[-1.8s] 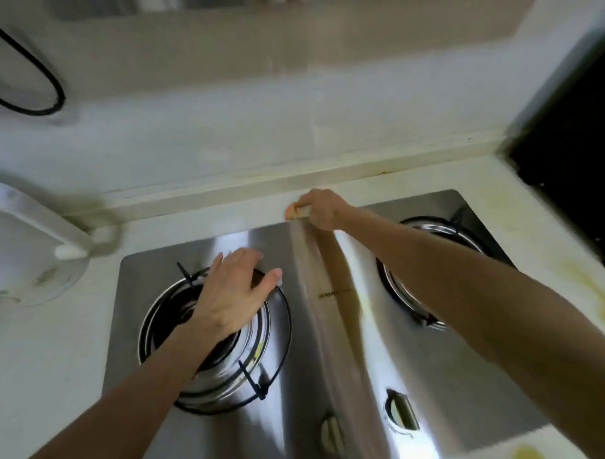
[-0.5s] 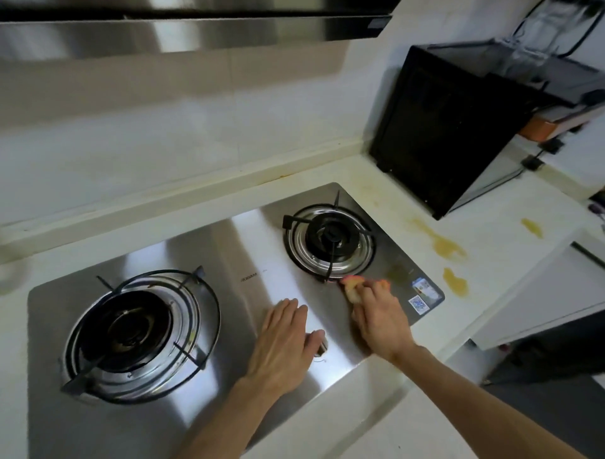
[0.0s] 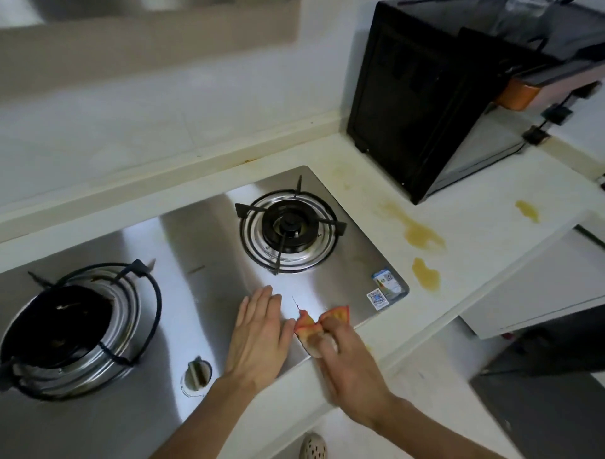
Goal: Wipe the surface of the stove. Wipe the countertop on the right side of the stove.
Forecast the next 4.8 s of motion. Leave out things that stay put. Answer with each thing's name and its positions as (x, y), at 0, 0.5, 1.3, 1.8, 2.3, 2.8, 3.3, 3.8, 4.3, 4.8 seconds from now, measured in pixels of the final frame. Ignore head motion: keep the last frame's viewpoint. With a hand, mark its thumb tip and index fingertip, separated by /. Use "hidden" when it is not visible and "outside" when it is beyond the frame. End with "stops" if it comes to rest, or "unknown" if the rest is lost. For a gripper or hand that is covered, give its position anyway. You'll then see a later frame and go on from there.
orange rag with red edging: (318, 325) (340, 317) (332, 265) (352, 263) (388, 256) (429, 237) (392, 213) (357, 199) (328, 148) (253, 161)
left hand: (290, 318)/(279, 295) (315, 332)/(295, 306) (311, 311)/(308, 288) (331, 294)/(332, 284) (380, 280)/(381, 258) (401, 272)/(394, 257) (392, 227)/(389, 227) (340, 180)/(328, 175) (315, 170)/(297, 175) (255, 176)/(249, 182)
right hand: (319, 357)/(310, 330) (349, 341)/(334, 320) (341, 284)/(335, 263) (361, 281)/(356, 266) (395, 271)/(388, 255) (439, 261)/(431, 238) (394, 227)/(387, 209) (359, 214)/(351, 197) (323, 158)/(319, 143) (257, 166)/(245, 160)

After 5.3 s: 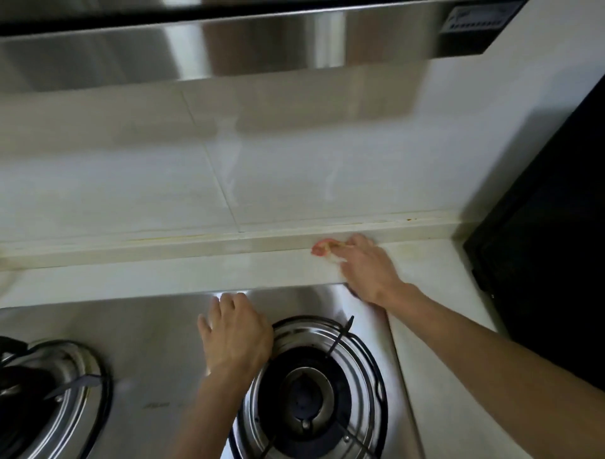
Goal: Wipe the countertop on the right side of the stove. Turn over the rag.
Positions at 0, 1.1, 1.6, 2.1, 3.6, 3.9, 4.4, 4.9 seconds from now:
orange rag with red edging: (327, 249) outside outside outside outside outside outside outside
left hand: (253, 312)/(246, 308) (477, 450)/(460, 405) outside outside outside outside outside outside
right hand: (346, 264)/(321, 248) outside outside outside outside outside outside outside

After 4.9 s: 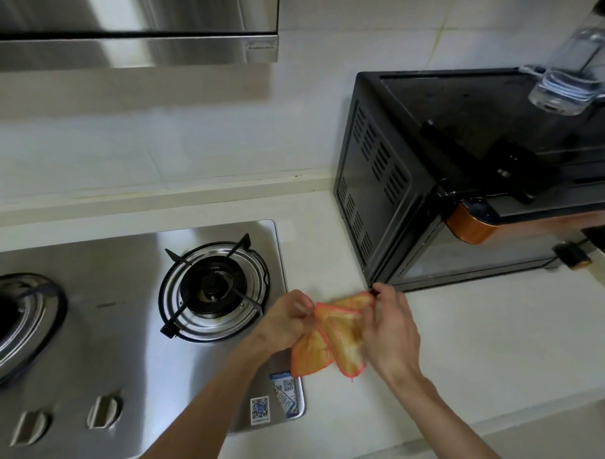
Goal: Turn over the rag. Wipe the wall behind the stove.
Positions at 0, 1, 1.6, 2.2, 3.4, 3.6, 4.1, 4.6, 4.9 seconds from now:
orange rag with red edging: (331, 336) (279, 202) (274, 311) (203, 354) (42, 311) (86, 300) (124, 242) (239, 220) (206, 209)
left hand: (317, 322)/(310, 313) (234, 245)/(236, 246) (167, 316)/(159, 328) (172, 325)/(159, 335) outside/(14, 360) (17, 318)/(18, 299) (80, 280)/(66, 255) (176, 262)/(172, 246) (161, 237)/(171, 260)
right hand: (371, 304)/(368, 291) (275, 217)/(271, 203) (268, 366)/(262, 322) (181, 406)/(192, 359) (56, 311)/(30, 298) (74, 328)/(76, 297) (122, 254)/(126, 227) (238, 229)/(237, 222) (191, 220)/(209, 210)

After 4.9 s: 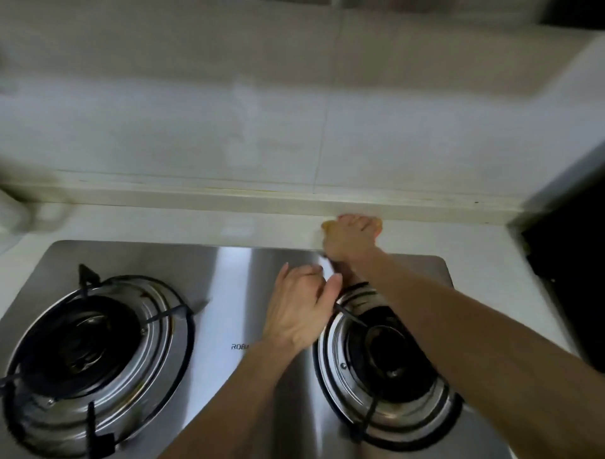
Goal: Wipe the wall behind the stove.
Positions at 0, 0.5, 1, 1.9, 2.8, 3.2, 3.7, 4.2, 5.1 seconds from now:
orange rag with red edging: (350, 225) (390, 231) (433, 234) (75, 228) (250, 206) (335, 211) (175, 199) (262, 205) outside
left hand: (336, 274)/(329, 301) (390, 268)/(370, 266) (380, 269)/(350, 273) (35, 266)/(52, 267) (133, 221)/(137, 217) (94, 241)/(97, 244) outside outside outside
right hand: (335, 238)/(346, 224) (399, 245)/(400, 225) (437, 243)/(445, 236) (76, 234)/(73, 227) (246, 207)/(259, 198) (348, 225)/(352, 211) (184, 202)/(177, 197) (275, 211)/(277, 206) outside

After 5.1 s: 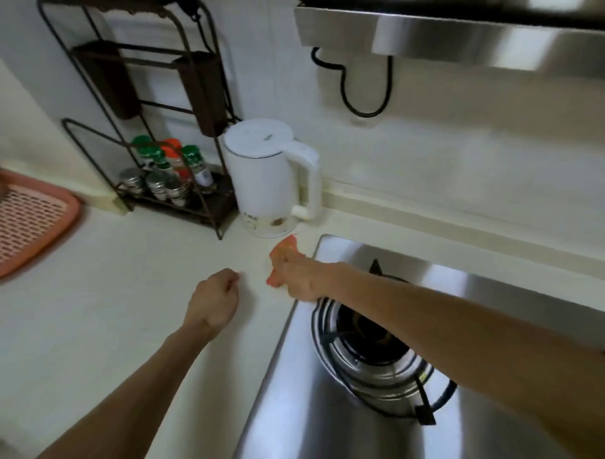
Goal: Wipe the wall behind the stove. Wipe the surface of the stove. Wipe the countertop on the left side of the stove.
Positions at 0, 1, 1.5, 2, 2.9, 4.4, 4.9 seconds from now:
orange rag with red edging: (283, 259) (235, 282) (237, 293) (250, 373) (421, 356) outside (194, 455)
black metal burner grate: (383, 345) (383, 345) (383, 345) (371, 329) (388, 311) (375, 331) (375, 331)
left hand: (230, 281)/(236, 279) (149, 326)/(164, 314) (206, 296)/(208, 290) (328, 313)/(314, 315) (352, 296)/(331, 308) (281, 437)/(273, 424) (157, 450)/(167, 408)
right hand: (295, 283)/(279, 272) (221, 333)/(226, 313) (240, 337)/(239, 321) (260, 371)/(263, 359) (435, 405)/(425, 387) outside outside

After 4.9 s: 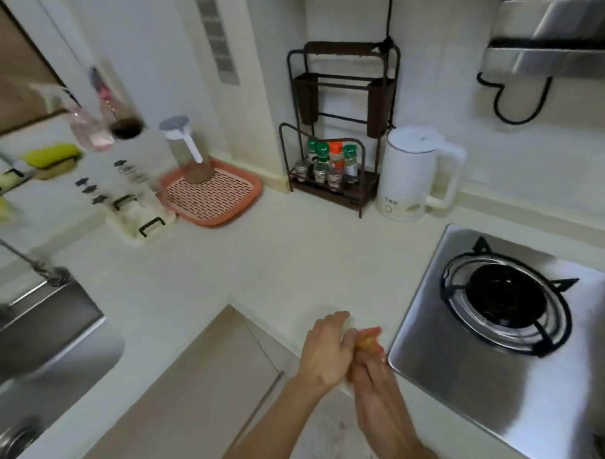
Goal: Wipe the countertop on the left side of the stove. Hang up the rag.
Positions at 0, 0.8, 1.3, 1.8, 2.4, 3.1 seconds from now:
orange rag with red edging: (369, 343) (196, 254) (98, 296) (64, 293) outside outside
left hand: (351, 328)/(347, 312) (150, 288)/(156, 283) (88, 294)/(83, 289) (44, 294)/(44, 292) outside outside
right hand: (351, 369)/(341, 363) (181, 270)/(188, 274) (93, 294)/(78, 296) (70, 277)/(61, 272) outside outside

